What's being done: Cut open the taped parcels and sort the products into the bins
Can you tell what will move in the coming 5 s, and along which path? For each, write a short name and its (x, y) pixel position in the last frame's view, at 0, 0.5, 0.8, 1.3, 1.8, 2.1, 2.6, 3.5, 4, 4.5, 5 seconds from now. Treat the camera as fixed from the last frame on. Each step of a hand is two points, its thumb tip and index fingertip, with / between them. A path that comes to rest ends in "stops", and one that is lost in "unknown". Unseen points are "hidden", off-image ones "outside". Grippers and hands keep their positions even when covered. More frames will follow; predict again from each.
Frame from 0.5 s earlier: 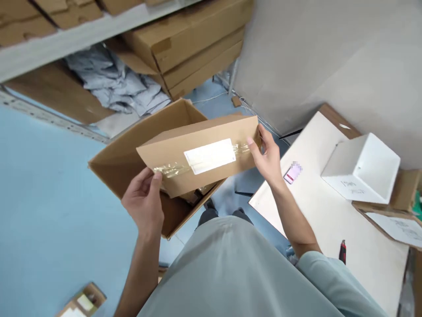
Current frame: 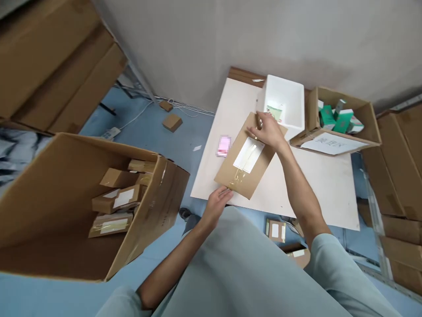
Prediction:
large taped cardboard parcel: (251, 156) (271, 173) (280, 167) stops
small flat parcel with white label: (127, 197) (127, 197) (127, 197) (127, 197) (125, 200) (115, 205) (53, 190) (252, 173) (255, 170) stops
left hand: (236, 193)/(233, 188) (265, 207)/(265, 204) (190, 200)/(194, 195) (107, 225)/(109, 223) (136, 201)/(136, 203) (121, 206)/(126, 208) (59, 211)/(76, 208) (246, 182)/(244, 176) (206, 188)/(208, 183) (113, 226)/(118, 223) (119, 220)/(121, 218)
right hand: (247, 129)/(252, 115) (255, 142)/(254, 131) (181, 147)/(181, 136) (127, 187)/(130, 183) (134, 194)/(138, 189) (120, 196)/(122, 193) (70, 210)/(64, 197) (243, 196)/(239, 187) (215, 189)/(212, 182) (133, 201)/(135, 196) (129, 195)/(132, 193)

